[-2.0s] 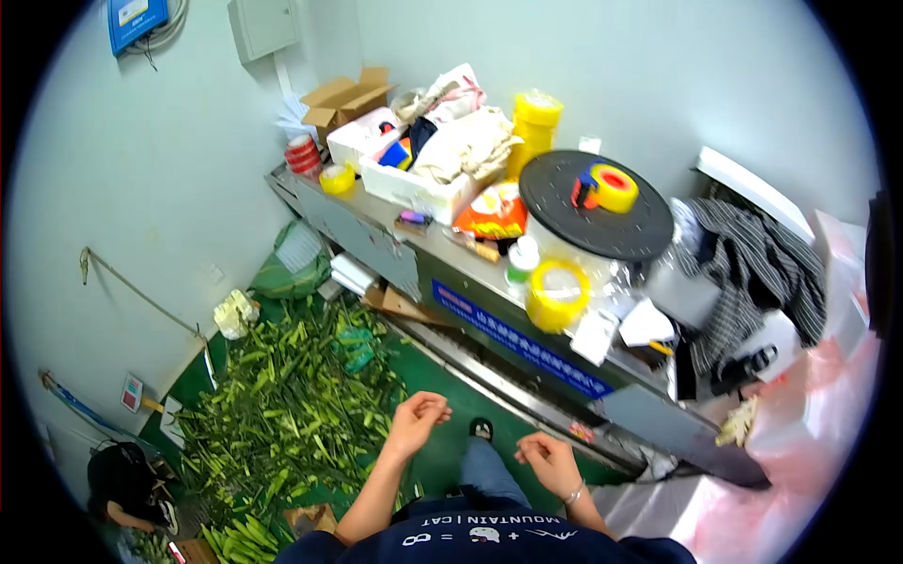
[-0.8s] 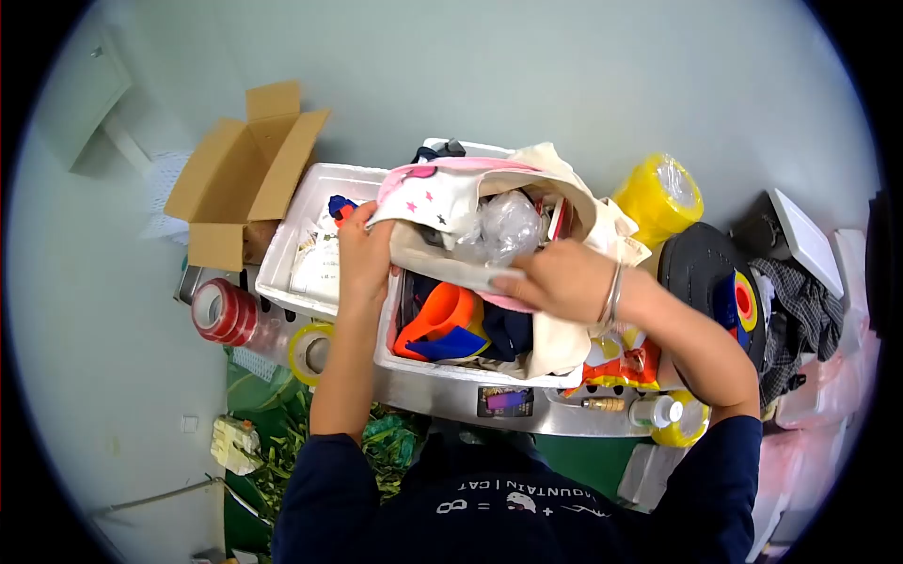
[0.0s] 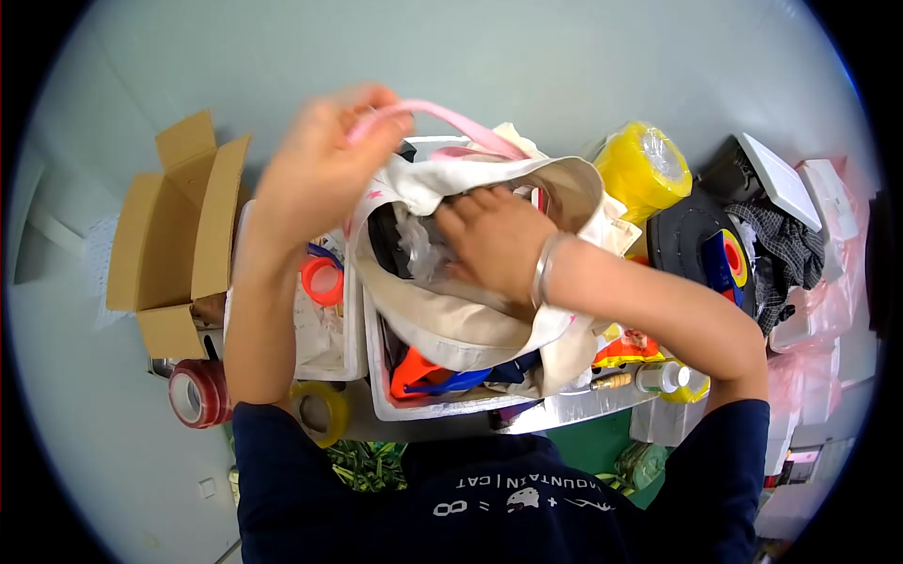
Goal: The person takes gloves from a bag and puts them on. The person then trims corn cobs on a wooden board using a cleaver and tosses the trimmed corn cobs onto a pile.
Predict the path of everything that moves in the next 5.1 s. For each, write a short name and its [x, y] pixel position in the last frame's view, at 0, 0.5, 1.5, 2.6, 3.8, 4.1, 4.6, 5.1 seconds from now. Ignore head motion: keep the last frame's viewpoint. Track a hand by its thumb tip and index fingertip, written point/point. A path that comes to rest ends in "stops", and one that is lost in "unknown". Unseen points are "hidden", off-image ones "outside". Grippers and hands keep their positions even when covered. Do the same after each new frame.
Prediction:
white tote bag with pink handles: [473, 261] [486, 262] [467, 199] [438, 226] [464, 204] stops
crumpled clear plastic bag: [423, 247] [461, 265] [506, 224] hidden [480, 221] stops
beige work glove with orange cuff: hidden hidden hidden hidden [550, 301] [586, 345] [534, 322] [159, 337]
white work glove: hidden hidden hidden hidden [595, 304] [587, 305] [593, 326] [648, 204]
left hand: [400, 131]/[395, 143] [401, 196]/[410, 171] [407, 203]/[416, 154] [344, 341]/[347, 319] [555, 313]/[563, 292] [561, 354]/[567, 332] [474, 313]/[518, 274] [189, 293]/[204, 279]
right hand: [463, 263]/[458, 230] [515, 295]/[526, 291] [475, 185]/[478, 164] [496, 214]/[473, 205] [621, 308]/[635, 283] [614, 326]/[610, 310] [587, 311]/[596, 310] [673, 173]/[666, 179]

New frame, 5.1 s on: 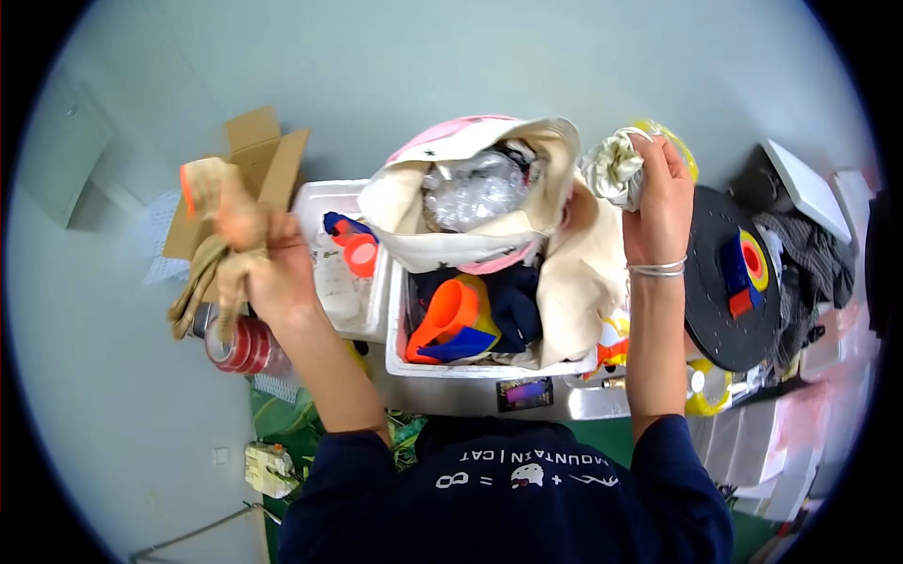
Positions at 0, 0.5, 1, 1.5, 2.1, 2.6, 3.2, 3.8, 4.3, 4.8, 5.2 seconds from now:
beige work glove with orange cuff: [219, 240] [399, 268] [674, 439] [694, 533] [658, 555] outside outside outside outside outside outside
left hand: [250, 213]/[264, 205] [370, 269]/[440, 244] [674, 420]/[664, 448] [686, 509]/[680, 513] [657, 553]/[649, 555] outside outside outside outside outside outside
right hand: [635, 138]/[630, 144] [533, 231]/[528, 170] [696, 484]/[721, 431] [695, 544]/[700, 540] [656, 562]/outside outside outside outside outside outside outside

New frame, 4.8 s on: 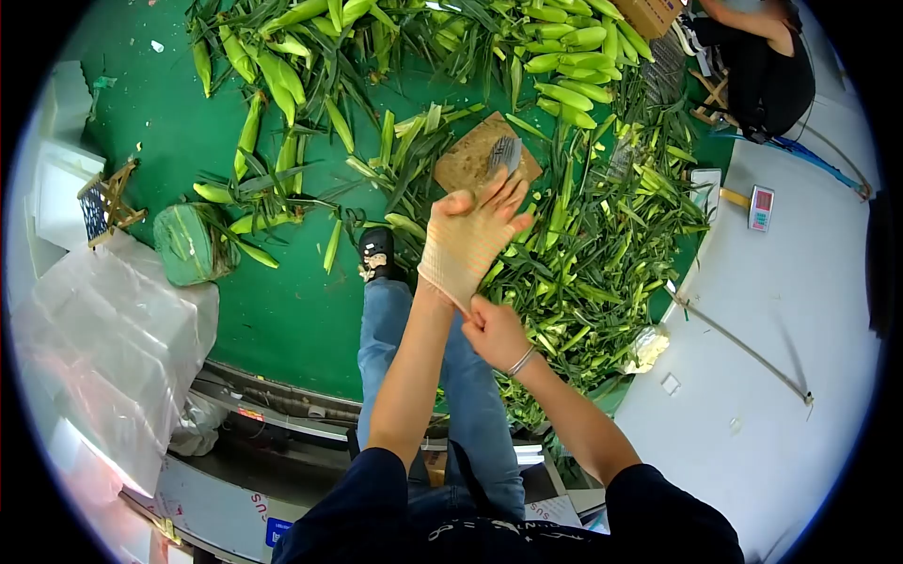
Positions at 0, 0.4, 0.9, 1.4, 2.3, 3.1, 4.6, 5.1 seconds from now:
beige work glove with orange cuff: [470, 237] [473, 250] [383, 257] hidden hidden hidden hidden hidden
cleaver with wooden handle: [504, 158] [504, 158] [504, 158] [503, 167] [492, 171] [476, 128] [475, 178] [474, 142]
green corn cob in husk: hidden hidden hidden hidden [397, 142] [435, 151] [427, 179] [417, 150]
left hand: [455, 182]/[502, 175] [484, 202]/[489, 192] [369, 218]/[394, 210] [351, 197]/[351, 197] [379, 170]/[372, 151] [419, 170]/[424, 145] [431, 183]/[434, 167] [378, 144]/[384, 141]
right hand: [465, 322]/[480, 321] [461, 314]/[476, 312] [401, 325]/[407, 319] [481, 203]/[497, 190] [475, 200]/[476, 202] [468, 176]/[474, 181] [466, 202]/[468, 213] [464, 184]/[468, 192]

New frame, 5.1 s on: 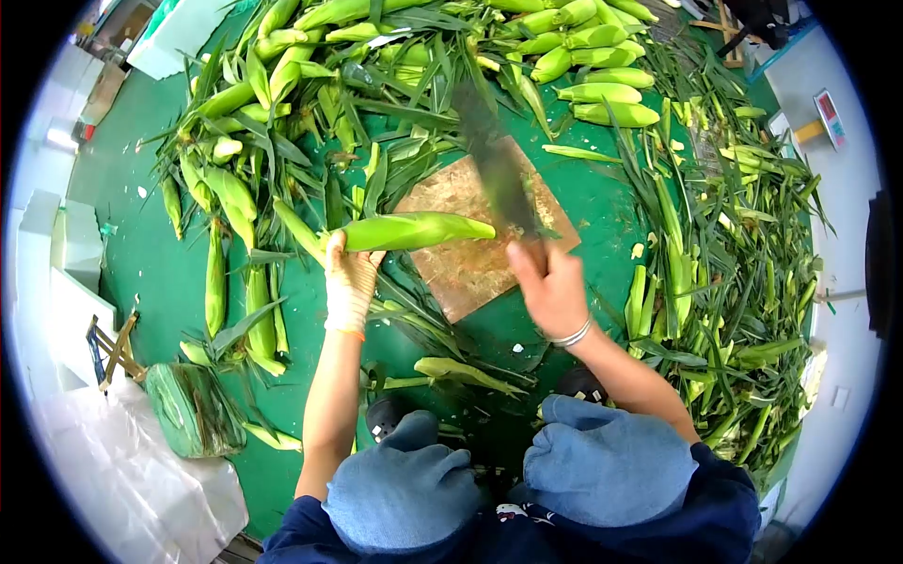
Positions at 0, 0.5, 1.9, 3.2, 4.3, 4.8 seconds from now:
cleaver with wooden handle: [497, 169] [467, 254] [627, 245] [529, 250] [507, 251] [607, 384]
green corn cob in husk: [412, 231] [434, 251] hidden hidden hidden hidden
green corn cob in husk: hidden hidden hidden [483, 224] [453, 211] [527, 184]
left hand: [338, 238]/[351, 232] [417, 254]/[409, 226] [290, 186]/[293, 186] [454, 235]/[462, 208] [428, 194]/[445, 189] [489, 145]/[497, 162]
right hand: [510, 256]/[526, 272] [483, 288]/[497, 294] [617, 284]/[614, 290] [517, 303]/[528, 314] [492, 300]/[493, 314] [561, 404]/[554, 419]

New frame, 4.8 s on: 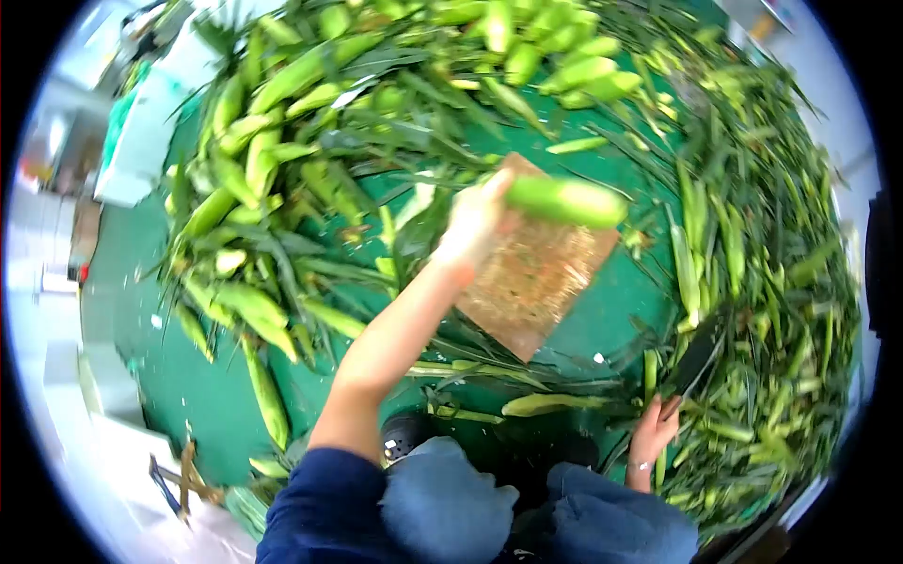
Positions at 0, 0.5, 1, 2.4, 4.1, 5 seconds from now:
cleaver with wooden handle: [691, 360] [619, 355] [599, 332] [546, 309] [695, 388] [589, 355]
green corn cob in husk: [251, 305] [251, 305] [265, 302] [497, 301] [554, 114] hidden
left hand: [511, 174]/[521, 187] [307, 179]/[301, 169] [250, 274]/[257, 280] [473, 327]/[463, 301] [517, 122]/[525, 124] [383, 341]/[372, 329]
right hand: [656, 396]/[653, 411] [603, 408]/[606, 416] [585, 391]/[590, 398] [563, 360]/[572, 364] [660, 427]/[667, 433] [587, 415]/[601, 425]

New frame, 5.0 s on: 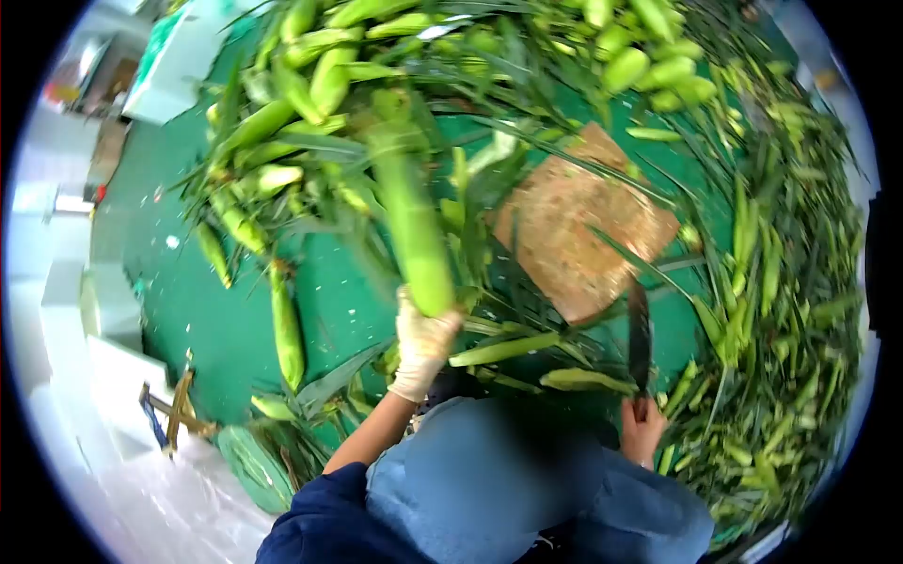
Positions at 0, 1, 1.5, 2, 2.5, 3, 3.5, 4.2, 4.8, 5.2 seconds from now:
cleaver with wooden handle: [639, 338] [828, 279] [644, 286] [685, 331] [701, 376] [676, 332] [827, 269] [834, 292] [818, 265] [637, 281]
green corn cob in husk: [413, 226] [585, 253] [615, 280] [671, 304] [648, 42] hidden hidden hidden hidden hidden
green corn cob in husk: [286, 330] [286, 330] [286, 330] [286, 330] [286, 330] [278, 307] [576, 258] [589, 239] [616, 233] [584, 253]
left hand: [442, 286]/[431, 272] [599, 216]/[587, 198] [562, 249]/[555, 233] [645, 295]/[654, 278] [673, 77]/[663, 72] [302, 331]/[282, 331] [549, 291]/[539, 257] [548, 216]/[546, 203] [564, 197]/[578, 184] [510, 247]/[534, 219]
right hand: [627, 398]/[637, 410] [757, 319]/[741, 328] [636, 349]/[633, 358] [663, 375]/[662, 387] [663, 417]/[678, 406] [653, 394]/[663, 391] [714, 329]/[712, 331] [737, 324]/[729, 329] [756, 307]/[751, 315] [632, 335]/[637, 338]

